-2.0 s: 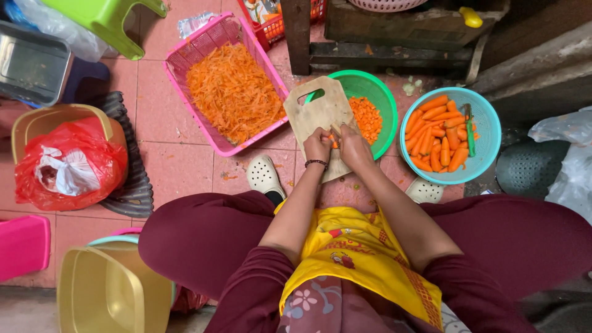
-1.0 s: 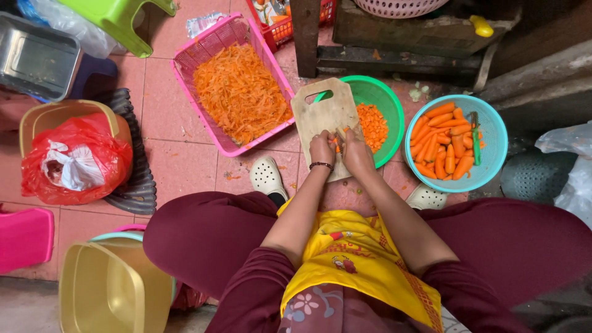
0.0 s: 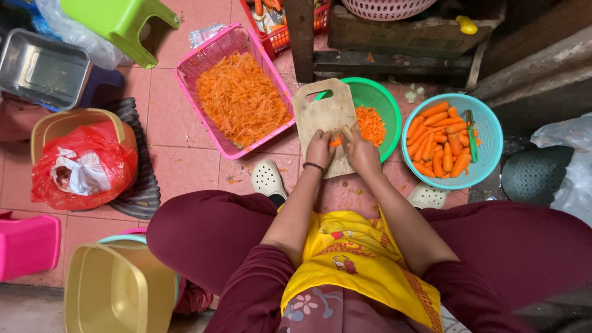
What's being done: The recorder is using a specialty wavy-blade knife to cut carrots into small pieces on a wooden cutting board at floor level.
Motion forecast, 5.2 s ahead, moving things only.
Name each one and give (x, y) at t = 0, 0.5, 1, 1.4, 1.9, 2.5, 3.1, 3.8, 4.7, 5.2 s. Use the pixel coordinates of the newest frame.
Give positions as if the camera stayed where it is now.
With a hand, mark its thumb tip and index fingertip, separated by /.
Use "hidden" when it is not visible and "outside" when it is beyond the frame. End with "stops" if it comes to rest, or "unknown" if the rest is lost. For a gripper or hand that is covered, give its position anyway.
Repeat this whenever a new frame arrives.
wavy-blade knife: (347, 135) (340, 137) (337, 136) (336, 136) (370, 130) (334, 142) (338, 132) (343, 135) (336, 136) (338, 136)
short carrot piece: (336, 142) (335, 145) (333, 145) (331, 144) (349, 133) (314, 109) (334, 142) stops
left hand: (334, 147)/(330, 142) (334, 148)/(332, 144) (331, 146)/(330, 144) (331, 143)/(330, 143) (350, 143)/(344, 129) (314, 111)/(308, 100) (330, 143)/(330, 139) (328, 142)/(330, 137) (333, 145)/(333, 141) (331, 145)/(329, 145)
right hand: (350, 146)/(352, 138) (345, 144)/(347, 138) (341, 145)/(341, 136) (341, 147)/(342, 141) (371, 133)/(377, 125) (331, 151)/(333, 145) (341, 140)/(343, 133) (345, 140)/(350, 132) (341, 147)/(342, 136) (342, 147)/(344, 137)

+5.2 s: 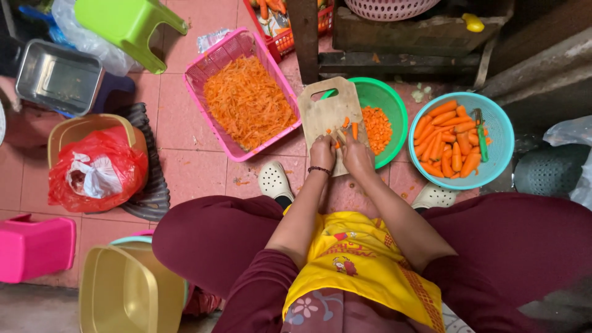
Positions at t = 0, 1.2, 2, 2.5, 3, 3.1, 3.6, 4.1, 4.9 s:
wavy-blade knife: (340, 137) (338, 138) (351, 133) (345, 132) (346, 131) (349, 134) (364, 132) (356, 130) (350, 129)
short carrot piece: (336, 145) (315, 104) (341, 136) stops
left hand: (333, 146)/(332, 146) (317, 111)/(315, 101) (339, 140)/(340, 133) (339, 142)/(338, 136) (339, 142)/(337, 136) (337, 141)/(337, 136) (339, 145)/(337, 140) (345, 142)/(344, 138) (344, 142)/(343, 139)
right hand: (344, 148)/(346, 139) (337, 149)/(341, 140) (357, 137)/(359, 128) (350, 141)/(351, 136) (350, 143)/(352, 136) (353, 143)/(357, 132) (366, 141)/(370, 134) (361, 141)/(360, 133) (357, 140)/(357, 134)

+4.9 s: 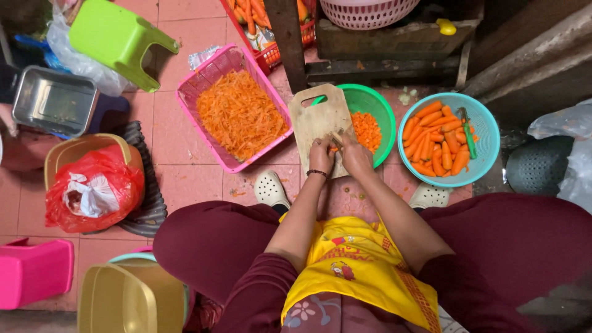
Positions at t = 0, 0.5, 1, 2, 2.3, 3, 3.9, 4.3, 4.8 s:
wooden cutting board: (322, 127) (322, 127) (322, 127) (322, 127) (322, 127) (322, 127) (322, 127) (322, 127) (323, 145)
wavy-blade knife: (337, 139) (334, 142) (336, 141) hidden hidden (339, 141) (335, 142) (333, 145) (346, 184)
peeled whole carrot: hidden hidden hidden hidden (399, 116) (336, 127) (332, 153) (332, 154) (314, 143)
left hand: (333, 152)/(332, 149) (333, 151)/(331, 150) (326, 156)/(329, 144) (420, 130)/(416, 130) (398, 128)/(403, 126) (343, 134)/(339, 121) (334, 157)/(332, 148) (336, 160)/(333, 150) (317, 147)/(313, 129)
right hand: (344, 148)/(344, 143) (342, 153)/(341, 145) (343, 146)/(344, 137) (399, 126)/(398, 117) (424, 124)/(422, 115) (349, 151)/(346, 145) (344, 152)/(343, 145) (341, 155)/(339, 145) (349, 178)/(350, 171)

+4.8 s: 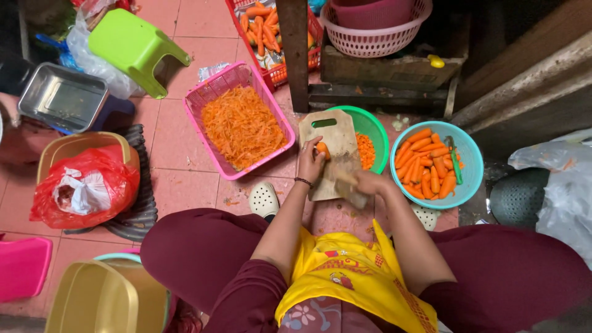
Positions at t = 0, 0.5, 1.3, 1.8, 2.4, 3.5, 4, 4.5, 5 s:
wavy-blade knife: (350, 191) (345, 154) (336, 157) (338, 155) (336, 160) (339, 159) (335, 158) (333, 162) (348, 154)
peeled whole carrot: (322, 150) (334, 163) (332, 170) (332, 165) (333, 167) stops
left hand: (325, 155)/(322, 137) (333, 169)/(332, 160) (333, 175)/(330, 164) (335, 168)/(330, 163) (336, 170)/(332, 166) (337, 173)/(331, 166) (336, 170)/(332, 166) (329, 170)/(329, 168) (330, 167)/(334, 161)
right hand: (353, 185)/(353, 179) (349, 161)/(351, 152) (340, 165)/(341, 156) (345, 165)/(346, 159) (343, 174)/(340, 158) (347, 169)/(342, 153) (343, 170)/(338, 155) (343, 174)/(335, 158) (354, 163)/(351, 152)

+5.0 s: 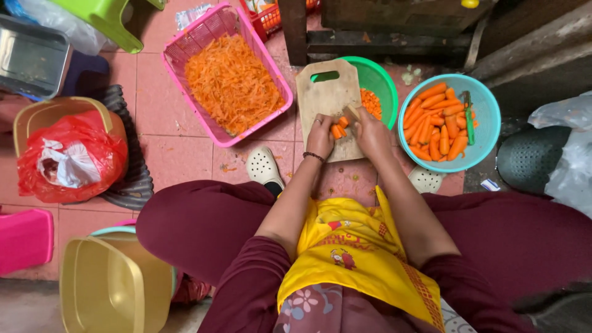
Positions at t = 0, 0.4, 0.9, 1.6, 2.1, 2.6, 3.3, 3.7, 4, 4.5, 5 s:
wavy-blade knife: (352, 116) (352, 126) (343, 121) (340, 122) (339, 122) (339, 126) (345, 114) (336, 110) (338, 114) (343, 112) (350, 117)
left hand: (331, 130)/(335, 123) (337, 137)/(334, 126) (342, 135)/(339, 126) (334, 133)/(333, 129) (329, 132)/(329, 130) (329, 131)/(328, 131) (327, 125)/(328, 121) stops
right hand: (358, 127)/(356, 114) (360, 137)/(356, 122) (354, 135)/(350, 119) (352, 137)/(348, 121) (346, 137)/(346, 125) (346, 137)/(345, 122) (348, 127)/(350, 116) (344, 128)/(343, 120) (344, 129)/(344, 119) (347, 120)/(348, 108) (353, 132)/(355, 116)

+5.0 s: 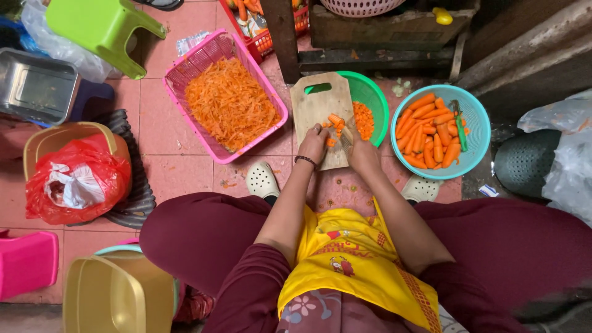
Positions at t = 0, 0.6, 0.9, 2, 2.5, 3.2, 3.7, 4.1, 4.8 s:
wavy-blade knife: (347, 135) (340, 132) (335, 134) (331, 139) (330, 133) (329, 136) (346, 124) (338, 131) (333, 132)
peeled whole carrot: (330, 142) (334, 140) (334, 143) (322, 103) (327, 143) (328, 145) (335, 135) (332, 139) (332, 143)
left hand: (325, 143)/(326, 137) (330, 145)/(330, 143) (332, 145)/(331, 143) (325, 106)/(325, 100) (328, 143)/(324, 140) (324, 143)/(322, 139) (328, 142)/(336, 138) (331, 143)/(329, 138) (329, 139)/(329, 138)
right hand: (350, 149)/(351, 133) (347, 143)/(347, 135) (343, 147)/(343, 139) (333, 149)/(336, 145) (337, 143)/(337, 138) (337, 148)/(336, 138) (351, 134)/(353, 126) (345, 143)/(346, 137) (342, 142)/(340, 132)

